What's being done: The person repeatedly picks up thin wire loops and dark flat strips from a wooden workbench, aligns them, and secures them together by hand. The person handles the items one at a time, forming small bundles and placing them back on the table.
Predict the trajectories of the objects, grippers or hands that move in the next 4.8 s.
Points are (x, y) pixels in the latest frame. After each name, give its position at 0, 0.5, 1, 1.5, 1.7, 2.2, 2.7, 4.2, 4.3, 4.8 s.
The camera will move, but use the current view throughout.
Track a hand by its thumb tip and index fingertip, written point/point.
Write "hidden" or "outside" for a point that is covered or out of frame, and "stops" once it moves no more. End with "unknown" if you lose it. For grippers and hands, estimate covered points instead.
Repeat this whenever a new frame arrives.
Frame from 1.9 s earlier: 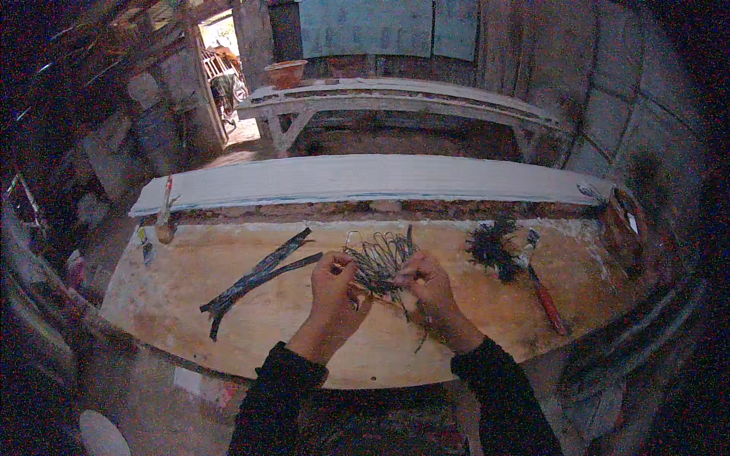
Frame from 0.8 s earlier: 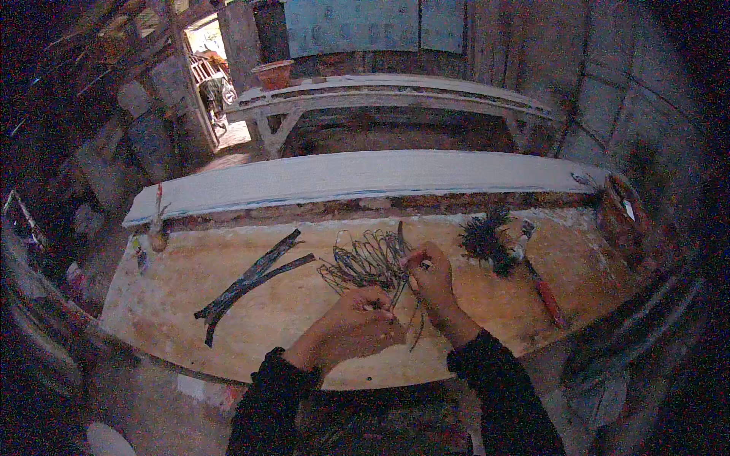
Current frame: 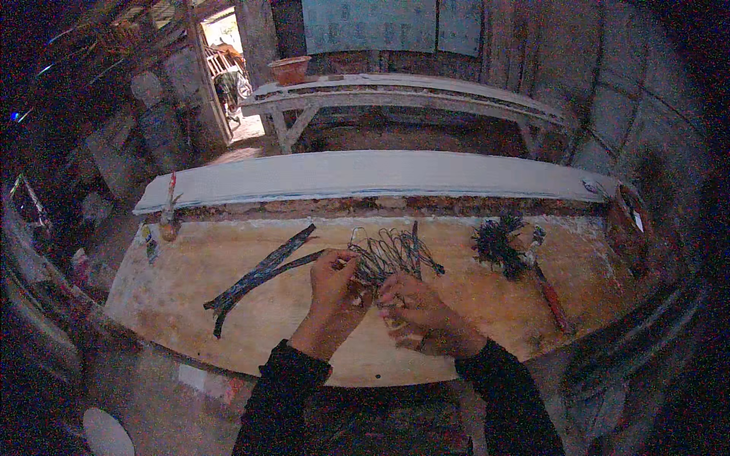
thin twisted dark loop: (367, 283) (374, 289) (408, 292) (388, 269) (366, 283) (368, 294) (406, 291) (400, 292) (409, 289) (409, 285)
left hand: (359, 259)/(356, 258) (369, 265)/(365, 265) (402, 310)/(399, 308) (370, 270)/(365, 270) (358, 256)/(354, 257) (365, 266)/(362, 267) (399, 317)/(397, 314) (386, 293)/(388, 290) (396, 305)/(398, 302) (397, 292)/(395, 290)
right hand: (390, 301)/(389, 293) (385, 315)/(388, 310) (412, 260)/(412, 253) (409, 265)/(412, 262) (389, 305)/(386, 296) (377, 318)/(376, 310) (407, 269)/(414, 266) (406, 273)/(412, 273) (410, 267)/(414, 266) (412, 262)/(416, 260)

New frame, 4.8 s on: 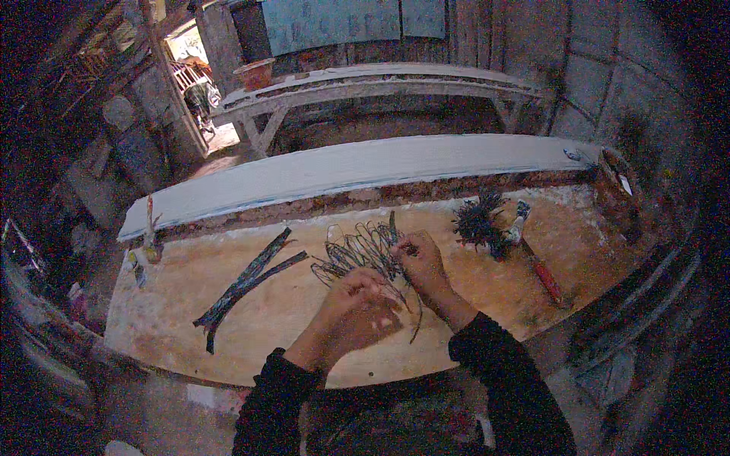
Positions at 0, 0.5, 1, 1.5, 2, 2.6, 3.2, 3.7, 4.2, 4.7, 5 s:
thin twisted dark loop: (394, 276) (355, 265) (349, 275) (351, 272) (351, 274) hidden hidden hidden hidden hidden hidden
dark flat strip: (394, 227) (394, 227) (394, 227) (394, 227) (394, 258) (392, 260) (357, 257) (362, 250) (360, 236) (360, 215) (357, 222)
left hand: (381, 285)/(378, 283) (333, 252)/(339, 258) (326, 251)/(325, 255) (329, 249)/(326, 256) (316, 244)/(312, 236) (364, 279)/(351, 247) (357, 278)/(337, 250) (342, 274)/(318, 245) (315, 267)/(310, 250) (354, 264)/(355, 264) (364, 273)/(365, 271)
right hand: (395, 253)/(399, 250) (378, 267)/(379, 268) (368, 293)/(374, 290) (373, 297)/(378, 293) (403, 269)/(411, 266) (392, 261)/(395, 260) (380, 265)/(375, 266) (400, 248)/(400, 261) (417, 240)/(404, 233) (390, 260)/(392, 256) (374, 275)/(379, 274)

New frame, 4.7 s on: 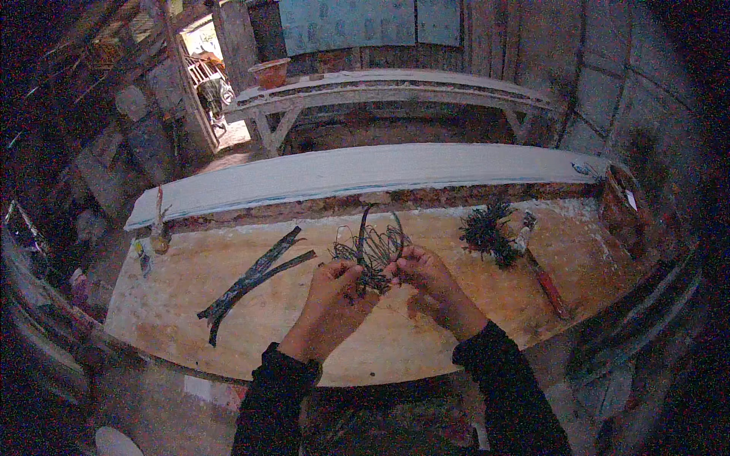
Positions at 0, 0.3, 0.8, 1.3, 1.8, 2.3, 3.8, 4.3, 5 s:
dark flat strip: (370, 219) (369, 226) (376, 243) (378, 248) (357, 248) (358, 268) (361, 266) (370, 244) (396, 253)
left hand: (360, 267)/(362, 267) (370, 276)/(371, 275) (373, 280)/(376, 278) (380, 286)/(383, 281) (369, 273)/(368, 272) (370, 274)/(371, 270) (373, 279)/(365, 273) stops
right hand: (397, 264)/(399, 260) (380, 279)/(385, 278) (378, 281)/(385, 280) (381, 280)/(387, 278) (378, 285)/(380, 275) (378, 287)/(384, 283) (380, 284)/(378, 287) (381, 278)/(382, 275) (377, 298)/(374, 284)

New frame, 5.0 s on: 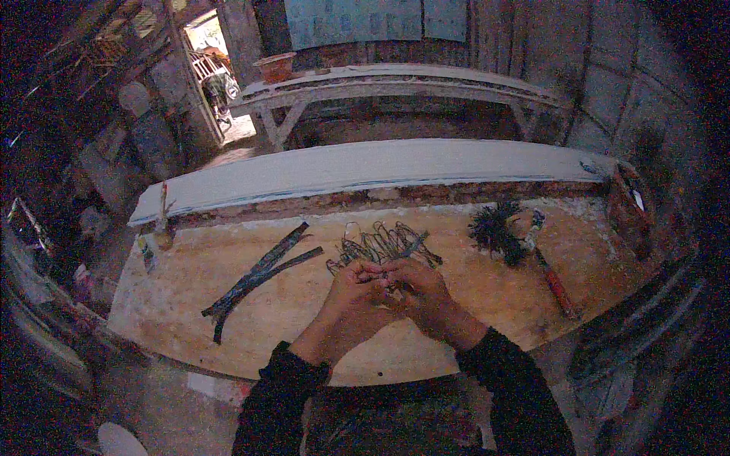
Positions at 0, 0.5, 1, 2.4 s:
dark flat strip: (408, 251) (408, 255) (398, 259) (389, 264)
left hand: (382, 279)/(378, 271) (382, 282)/(381, 277) (387, 281)/(377, 260) (386, 283)/(364, 253)
right hand: (388, 296)/(386, 282) (396, 296)/(385, 280) (391, 284)/(394, 281) (394, 281)/(392, 276)

